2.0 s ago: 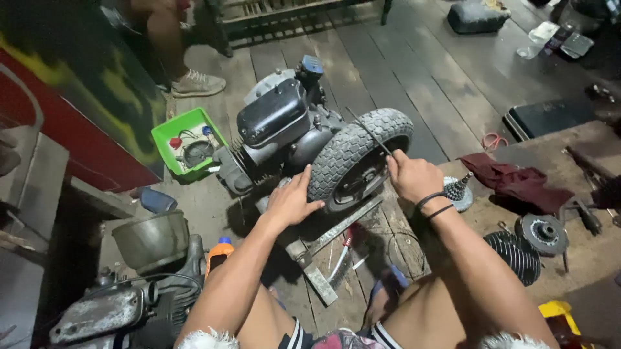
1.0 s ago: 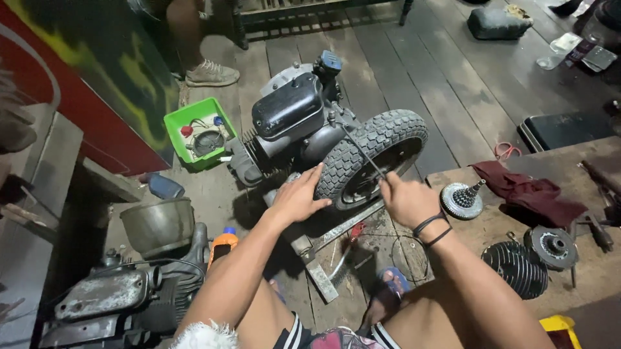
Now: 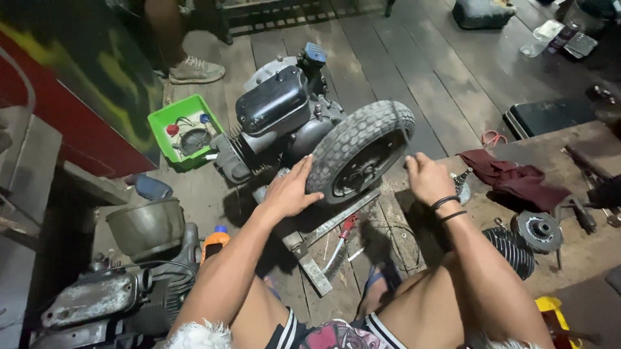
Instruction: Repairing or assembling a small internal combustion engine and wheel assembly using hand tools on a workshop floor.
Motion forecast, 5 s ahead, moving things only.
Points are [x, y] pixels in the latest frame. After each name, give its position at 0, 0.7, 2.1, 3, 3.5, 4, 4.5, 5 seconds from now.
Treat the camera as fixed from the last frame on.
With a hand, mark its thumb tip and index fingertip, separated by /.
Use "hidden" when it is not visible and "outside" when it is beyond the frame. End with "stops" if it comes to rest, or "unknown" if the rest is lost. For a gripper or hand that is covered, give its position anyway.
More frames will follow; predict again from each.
long screwdriver: [406, 139] [402, 140] [391, 150] [348, 145] [334, 160] stops
left hand: [319, 196]/[310, 156] [317, 201]/[310, 162] [328, 204]/[324, 161] [307, 195]/[307, 177] [306, 197]/[305, 178] [304, 197]/[303, 178] [298, 200]/[301, 183] [300, 200]/[301, 184]
right hand: [409, 160]/[412, 164] [412, 158]/[421, 162] [408, 172]/[408, 158] [367, 172]/[358, 155] [354, 184]/[342, 167] [352, 182]/[344, 167] [357, 183]/[344, 162] [351, 182]/[342, 163]

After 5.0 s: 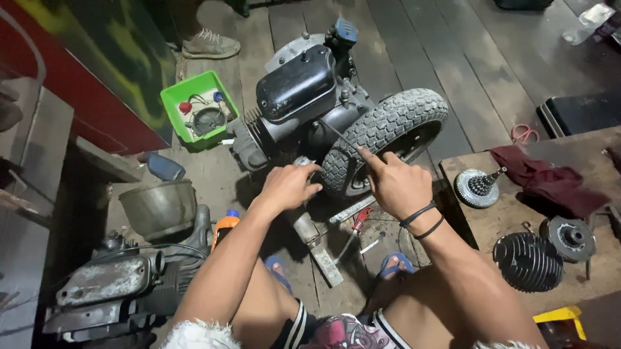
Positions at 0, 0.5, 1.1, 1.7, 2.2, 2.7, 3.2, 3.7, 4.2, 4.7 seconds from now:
long screwdriver: [354, 146] [351, 142] [348, 145] [369, 166] [433, 129] [428, 138] [435, 147] [435, 145] [433, 140] [435, 148]
left hand: [315, 189]/[317, 172] [316, 189]/[314, 171] [314, 191]/[312, 172] [311, 172]/[310, 161] [345, 172]/[351, 140] [346, 181]/[352, 144] stops
right hand: [372, 174]/[363, 153] [367, 169]/[358, 149] [368, 170]/[358, 152] [398, 187]/[391, 174] [445, 157]/[447, 145] [450, 169]/[449, 154] [454, 175]/[452, 167] [454, 176]/[454, 165] [446, 166]/[436, 149] [453, 177]/[444, 161]

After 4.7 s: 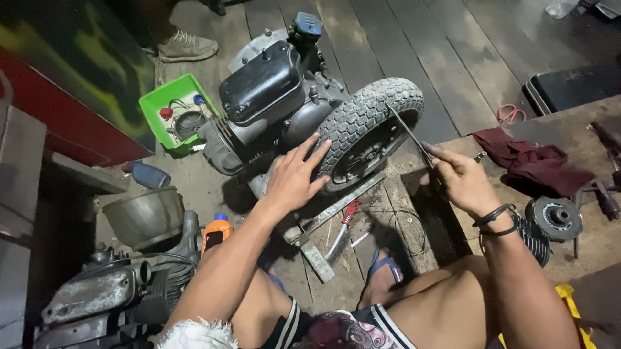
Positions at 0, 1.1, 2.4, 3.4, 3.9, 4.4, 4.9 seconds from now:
long screwdriver: [413, 138] [415, 133] [470, 102] [512, 107] [419, 108] [393, 120] [357, 173]
left hand: [326, 180]/[331, 141] [325, 180]/[328, 142] [323, 185]/[327, 146] [318, 182]/[318, 142] [318, 181]/[313, 143] [312, 192]/[318, 166] [235, 195]/[232, 194]
right hand: [433, 165]/[423, 150] [436, 161]/[431, 148] [465, 130]/[464, 112] [517, 113]/[511, 96] [428, 126]/[433, 125] [407, 146]/[411, 133] [373, 192]/[365, 168]

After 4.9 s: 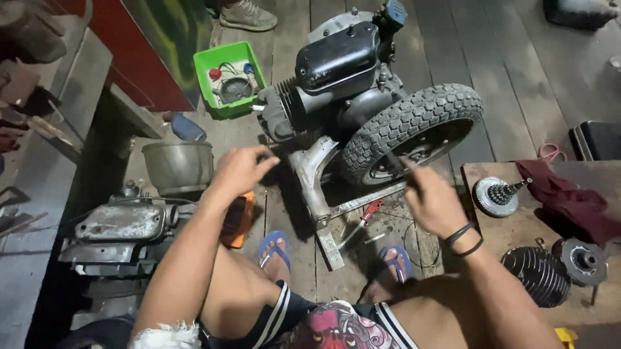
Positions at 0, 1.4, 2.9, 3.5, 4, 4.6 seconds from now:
long screwdriver: [400, 167] [413, 205] [405, 213] stops
small metal hand tool: hidden hidden [374, 230] [377, 186] [344, 175] [334, 184]
left hand: [273, 162]/[269, 161] [288, 180]/[292, 169] [292, 188]/[292, 171] [297, 178]/[292, 163] stops
right hand: [409, 189]/[406, 165] [423, 239]/[423, 241] [378, 238]/[373, 231] [382, 186]/[389, 188] [358, 180]/[358, 180] [341, 188]/[339, 187]

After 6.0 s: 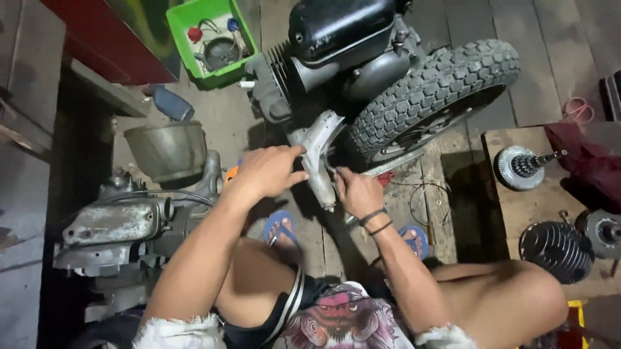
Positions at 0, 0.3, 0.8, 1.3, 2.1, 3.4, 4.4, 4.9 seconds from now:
small metal hand tool: [333, 171] [330, 170] [335, 163] [338, 158] [332, 170] [338, 159] [328, 165] [333, 158]
left hand: [303, 174]/[299, 151] [305, 171]/[303, 148] [303, 172]/[303, 151] [304, 171]/[303, 152] [299, 168]/[299, 152] [285, 171]/[280, 153] [294, 172]/[283, 162] [289, 170]/[281, 168]
right hand: [340, 180]/[340, 175] [339, 179]/[340, 175] [343, 174]/[348, 172] [345, 167]/[346, 162] [339, 183]/[342, 176] [342, 169]/[341, 160] [331, 172]/[331, 168] [337, 167]/[335, 159]

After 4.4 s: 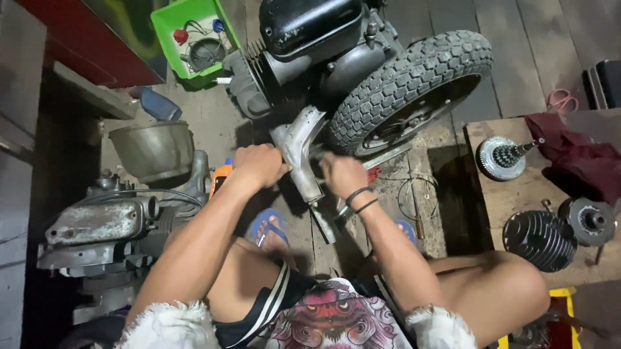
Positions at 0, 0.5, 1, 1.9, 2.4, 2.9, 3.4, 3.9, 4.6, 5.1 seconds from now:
small metal hand tool: [320, 159] [324, 152] [327, 154] [317, 152] [313, 145] [317, 144] [318, 143] [315, 147] [315, 155] [312, 144]
right hand: [323, 166]/[323, 162] [329, 161]/[327, 153] [335, 162]/[333, 156] [328, 159]/[326, 155] [325, 148]/[323, 147] [328, 151]/[327, 151] [327, 149]/[327, 148] [325, 155]/[325, 152] [327, 165]/[321, 164] [322, 152]/[321, 149]

